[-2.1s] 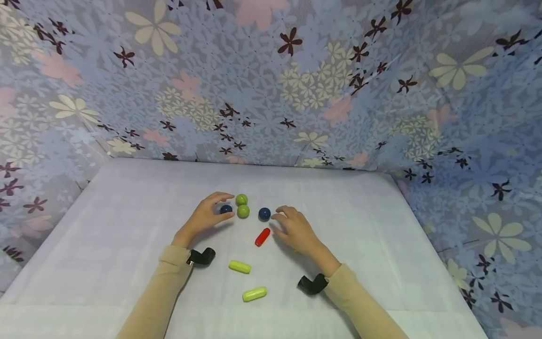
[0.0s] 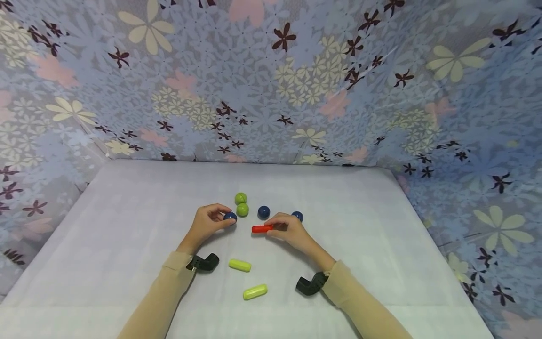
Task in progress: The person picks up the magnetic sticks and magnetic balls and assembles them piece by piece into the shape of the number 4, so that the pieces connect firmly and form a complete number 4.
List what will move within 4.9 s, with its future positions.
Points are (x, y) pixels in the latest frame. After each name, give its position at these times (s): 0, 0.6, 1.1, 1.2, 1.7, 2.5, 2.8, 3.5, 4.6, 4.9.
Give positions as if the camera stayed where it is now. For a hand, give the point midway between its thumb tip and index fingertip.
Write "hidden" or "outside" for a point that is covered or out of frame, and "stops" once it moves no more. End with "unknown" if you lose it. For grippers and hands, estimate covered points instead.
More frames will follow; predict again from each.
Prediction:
dark blue magnetic ball: (229, 218) (239, 225) (244, 228) stops
dark blue magnetic ball: (297, 217) (297, 217) (297, 217) (297, 217) (297, 217) (296, 215) (297, 212) (297, 211) (281, 222) (279, 224)
left hand: (241, 216) (250, 223) (255, 228) stops
right hand: (273, 228) (274, 225) (273, 226) (274, 227) (275, 224) (298, 208) (297, 211) (300, 209) (284, 221) (281, 224)

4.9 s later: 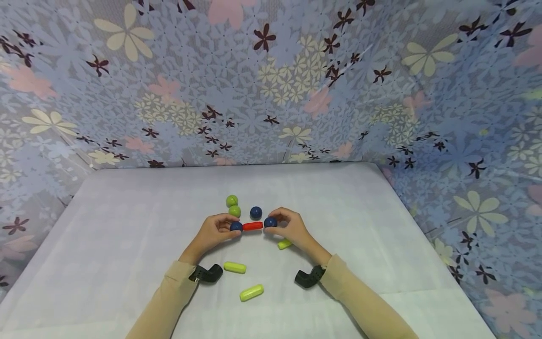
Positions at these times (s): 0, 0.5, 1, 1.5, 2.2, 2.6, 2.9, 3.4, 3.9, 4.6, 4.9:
red magnetic stick: (252, 226) (253, 227) (254, 231) (253, 232) (252, 233) (250, 237) (248, 240) stops
dark blue magnetic ball: (270, 223) (269, 226) (270, 232) (269, 233) (268, 236) (264, 246) (260, 252) (258, 252) (254, 255) (248, 255) (247, 255)
yellow-green magnetic stick: (285, 244) (285, 244) (285, 244) (285, 244) (283, 241) (283, 242) (283, 243) (281, 243) (272, 247) (264, 252) (264, 250)
right hand: (273, 223) (272, 225) (271, 230) (273, 231) (289, 239) (290, 241) (289, 242) (287, 243) (279, 248) (271, 252) (271, 251)

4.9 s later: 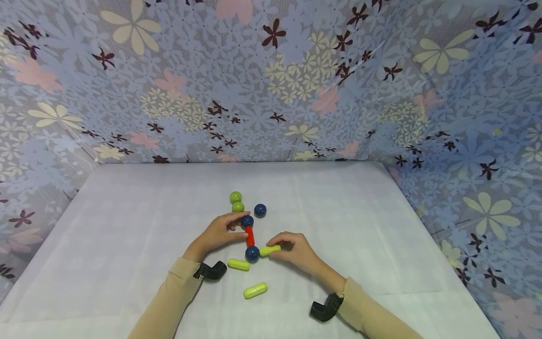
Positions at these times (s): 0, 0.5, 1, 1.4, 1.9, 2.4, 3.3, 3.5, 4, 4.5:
dark blue magnetic ball: (260, 210) (260, 210) (260, 210) (260, 210) (260, 210) (260, 210) (263, 213) (269, 218) (284, 238) (283, 241)
right hand: (276, 249) (272, 248) (274, 248) (276, 238) (277, 219) (272, 210) (269, 213) (275, 219) (286, 238) (284, 242)

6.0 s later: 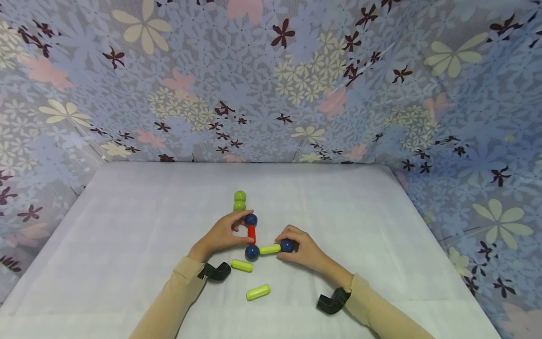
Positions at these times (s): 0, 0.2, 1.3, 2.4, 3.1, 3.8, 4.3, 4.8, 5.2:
yellow-green magnetic stick: (258, 292) (258, 292) (258, 292) (259, 293) (259, 291) (276, 276) (290, 261) (299, 240) (297, 233)
right hand: (283, 248) (282, 250) (281, 263) (271, 289) (271, 285) (282, 265) (294, 252) (305, 231) (303, 223)

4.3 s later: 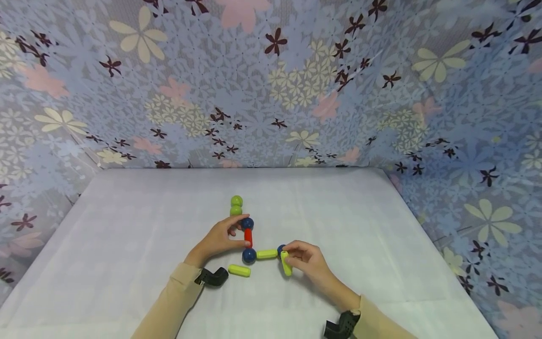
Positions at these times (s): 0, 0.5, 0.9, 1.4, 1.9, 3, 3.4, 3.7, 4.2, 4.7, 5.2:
yellow-green magnetic stick: (286, 264) (296, 243) (293, 236) (289, 233) (284, 234) stops
left hand: (257, 229) (256, 229) (257, 229) (257, 229) (257, 229) (257, 229) (257, 229) (256, 227) (246, 218) (240, 211) (239, 211)
right hand: (291, 254) (301, 234) (299, 226) (295, 224) (291, 225) (288, 228) stops

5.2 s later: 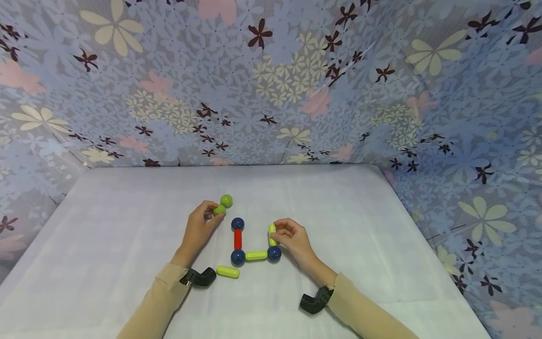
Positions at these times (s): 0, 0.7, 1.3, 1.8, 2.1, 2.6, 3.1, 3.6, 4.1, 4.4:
green magnetic ball: (219, 211) (233, 209) (249, 211) (254, 215) (261, 216) (269, 220) (274, 216) stops
left hand: (229, 210) (242, 207) (258, 207) (263, 211) (271, 215) (276, 218) (266, 211) (245, 193) (243, 195) (241, 197)

